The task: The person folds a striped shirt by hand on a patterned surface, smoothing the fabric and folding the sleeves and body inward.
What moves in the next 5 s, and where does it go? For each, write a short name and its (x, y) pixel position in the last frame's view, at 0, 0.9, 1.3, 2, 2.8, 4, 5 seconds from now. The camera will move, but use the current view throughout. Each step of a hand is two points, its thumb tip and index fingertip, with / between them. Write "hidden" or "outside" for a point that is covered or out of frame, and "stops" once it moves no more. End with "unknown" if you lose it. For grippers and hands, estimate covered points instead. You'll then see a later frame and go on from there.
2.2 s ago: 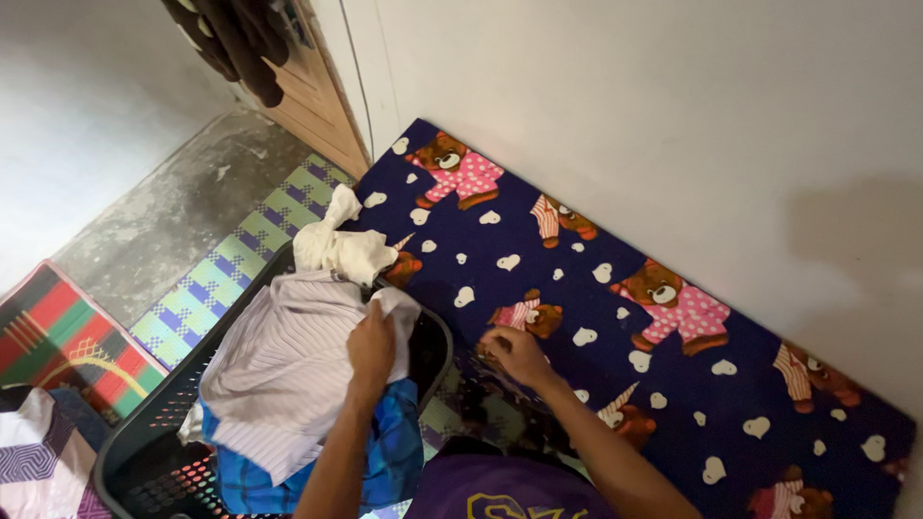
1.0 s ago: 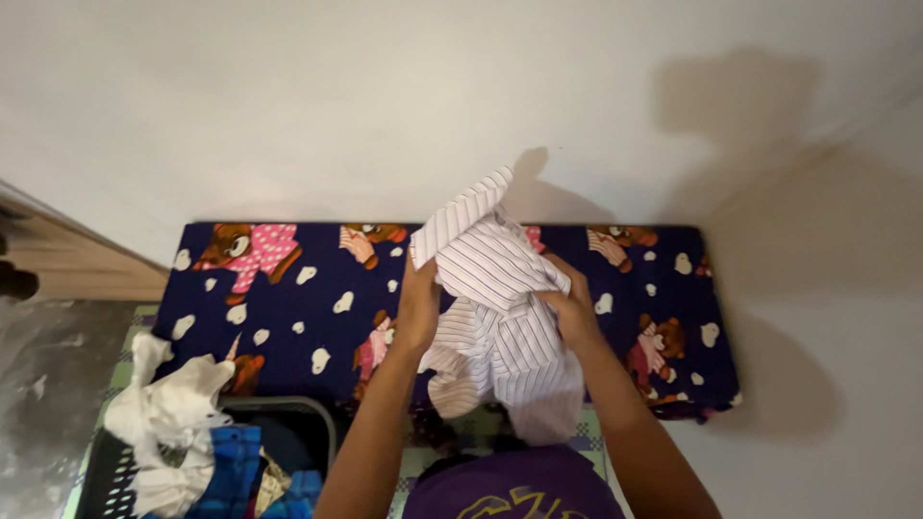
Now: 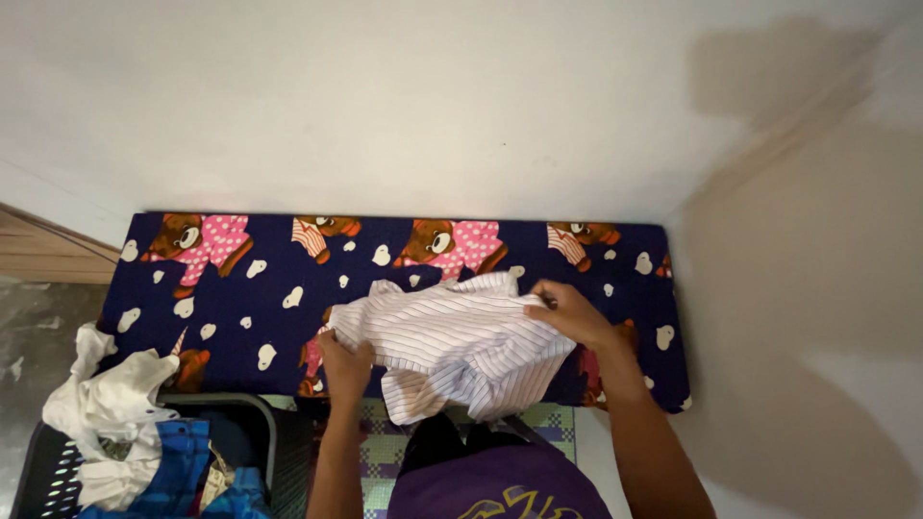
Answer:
white striped shirt: (453, 343) (455, 344) (460, 332) (436, 336) (353, 283) (429, 330) (439, 408)
left hand: (366, 340)/(332, 324) (419, 270)/(425, 262) (385, 282)/(377, 267) (405, 297)/(423, 305) (254, 274)/(255, 220) (372, 290)/(370, 292) (370, 382)/(375, 404)
right hand: (526, 310)/(531, 306) (515, 343)/(514, 318) (522, 286)/(524, 281) (447, 311)/(463, 301) (487, 305)/(483, 293) (495, 360)/(499, 323) (497, 408)/(494, 379)

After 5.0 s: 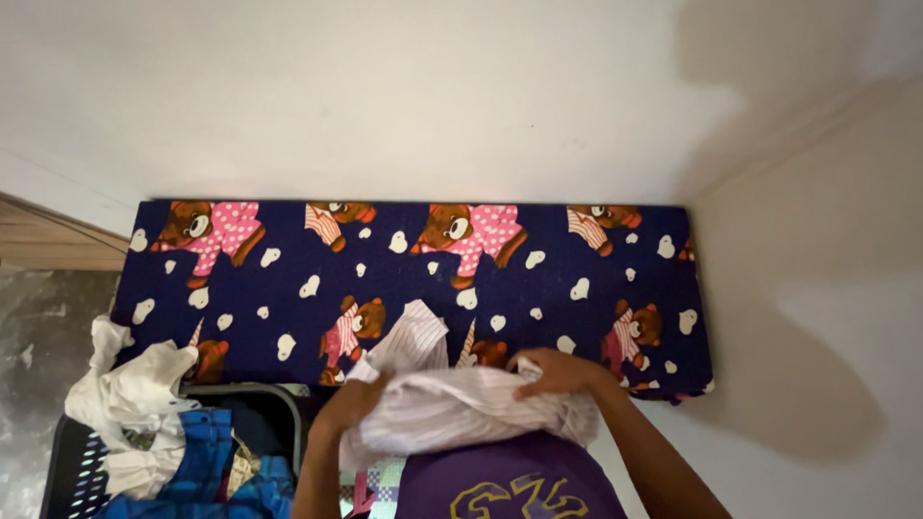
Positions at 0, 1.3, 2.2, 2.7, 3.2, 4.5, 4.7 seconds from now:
white striped shirt: (454, 401) (456, 403) (449, 379) (400, 382) (435, 373) (497, 340) (493, 340)
left hand: (383, 375)/(388, 397) (379, 377)/(380, 362) (248, 339)/(277, 349) (240, 340)/(256, 329) (251, 331)/(272, 332) (360, 290)/(347, 296) (336, 286)/(332, 291)
right hand: (514, 401)/(510, 371) (540, 363)/(536, 360) (643, 370)/(644, 360) (513, 435)/(512, 391) (587, 380)/(595, 356) (650, 291)/(643, 297) (653, 294)/(651, 294)

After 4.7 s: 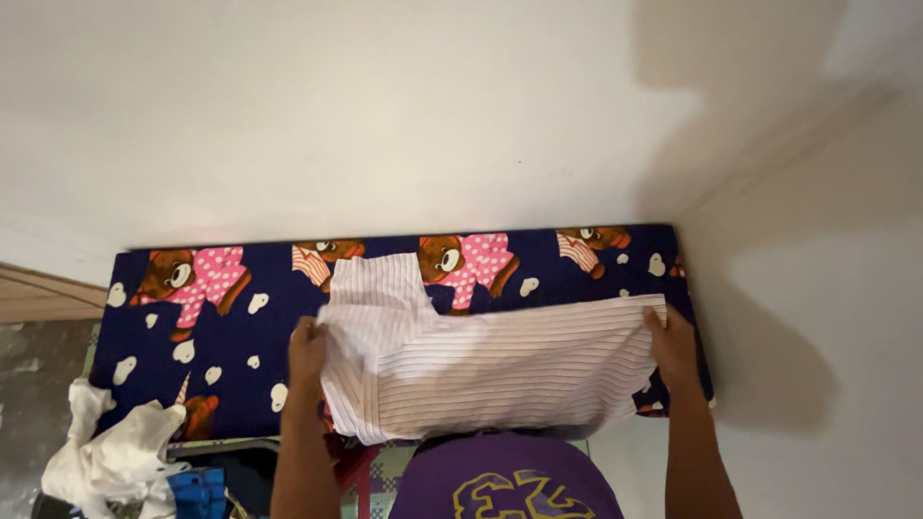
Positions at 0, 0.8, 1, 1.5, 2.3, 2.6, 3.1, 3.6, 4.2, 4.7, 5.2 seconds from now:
white striped shirt: (490, 366) (477, 365) (465, 374) (455, 383) (454, 383) (469, 336) (473, 323) (470, 320) (465, 319) (467, 324) (462, 317)
left hand: (323, 323)/(320, 328) (291, 335)/(294, 326) (278, 344)/(288, 341) (260, 369)/(266, 360) (195, 346)/(190, 333) (215, 241)/(199, 222) (307, 226)/(312, 217) (313, 225)/(303, 211) (439, 267)/(444, 244) (459, 272)/(451, 246) (458, 272)/(452, 244)
right hand: (646, 309)/(643, 307) (655, 313)/(651, 316) (645, 334)/(637, 333) (657, 358)/(645, 351) (729, 326)/(715, 311) (700, 243)/(694, 234) (617, 221)/(618, 227) (610, 226)/(618, 225) (500, 250)/(510, 223) (480, 272)/(489, 243) (583, 229)/(595, 211)

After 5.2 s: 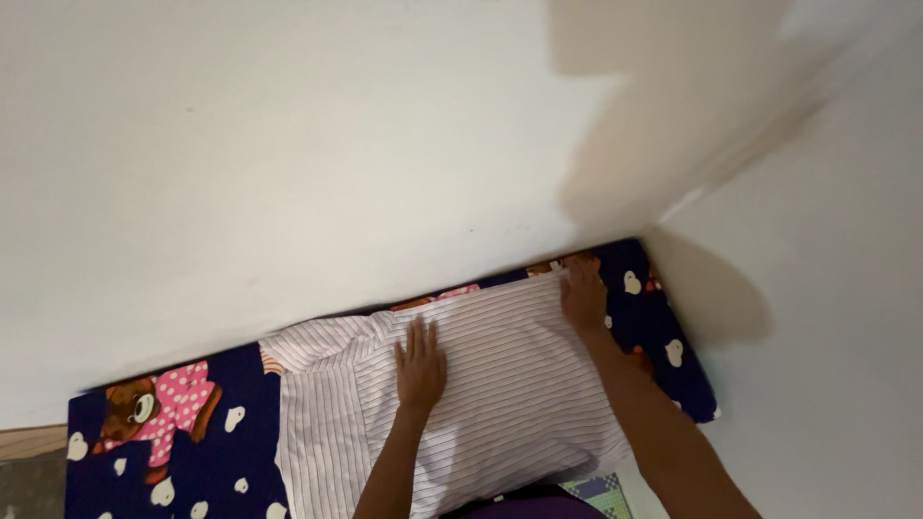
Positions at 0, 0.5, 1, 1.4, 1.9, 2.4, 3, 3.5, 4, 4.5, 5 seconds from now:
white striped shirt: (456, 401) (466, 393) (459, 405) (459, 406) (451, 412) (458, 422) (470, 426) (459, 426) (463, 430) stops
left hand: (442, 353)/(430, 324) (446, 354)/(430, 325) (458, 401)/(442, 369) (456, 410)/(441, 377) (473, 448)/(463, 417) (452, 474)/(439, 448) outside outside outside outside outside
right hand: (562, 278)/(570, 256) (578, 265)/(584, 258) (493, 404)/(497, 364) (599, 369)/(613, 348) (603, 395)/(614, 380) (619, 390)/(630, 377) (632, 437)/(651, 406) (633, 459)/(639, 444) (639, 444)/(636, 430) (642, 438)/(635, 433) (639, 445)/(643, 448)

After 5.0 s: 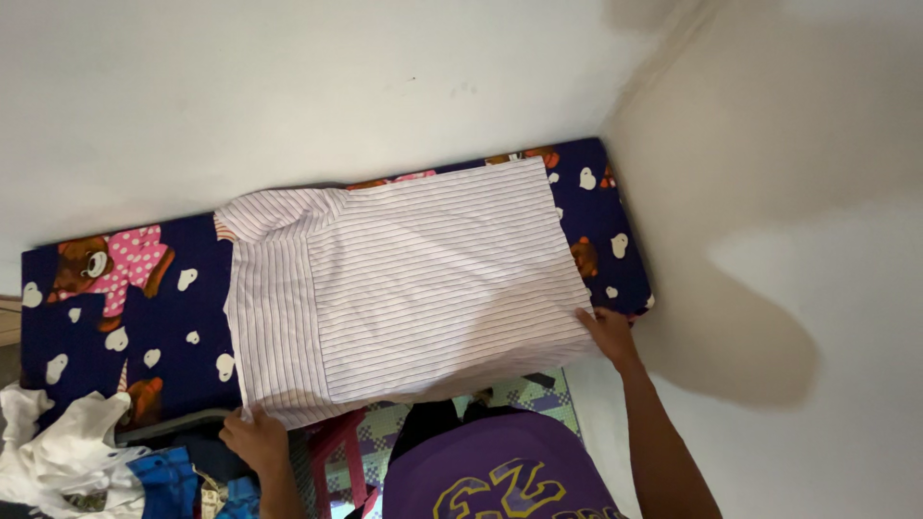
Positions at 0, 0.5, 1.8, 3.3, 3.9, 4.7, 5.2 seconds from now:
white striped shirt: (407, 291) (404, 284) (419, 285) (420, 282) (426, 278) (423, 282) (412, 281)
left hand: (257, 403)/(239, 408) (283, 388)/(267, 373) (261, 347)/(263, 355) (275, 302)/(264, 305) (281, 297)/(272, 296) (277, 309)/(257, 307) (320, 323)/(302, 300)
right hand: (576, 311)/(583, 320) (578, 323)/(569, 336) (589, 298)/(587, 299) (577, 248)/(599, 265) (572, 242)/(593, 252) (578, 247)/(598, 262) (470, 293)/(480, 259)

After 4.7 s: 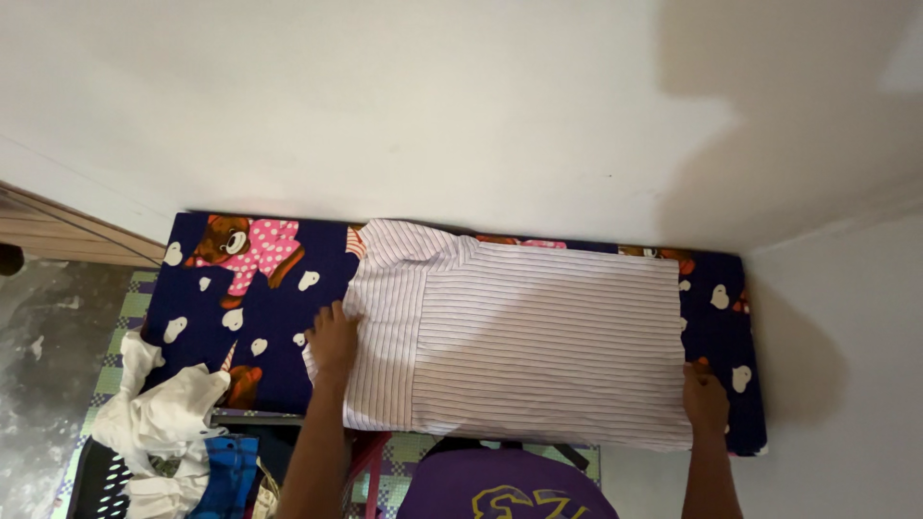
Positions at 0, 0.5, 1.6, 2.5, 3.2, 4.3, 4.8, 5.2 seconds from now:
left hand: (359, 316)/(339, 306) (401, 347)/(389, 317) (427, 412)/(424, 382) (457, 401)/(447, 371) (441, 372)/(433, 360) (380, 224)/(359, 211) (374, 203)/(362, 187) (368, 227)/(346, 203)
right hand: (685, 357)/(696, 375) (562, 369)/(584, 338) (603, 414)/(619, 387) (672, 409)/(694, 398) (692, 379)/(696, 372) (667, 268)/(673, 240) (653, 263)/(655, 244) (649, 263)/(654, 257)

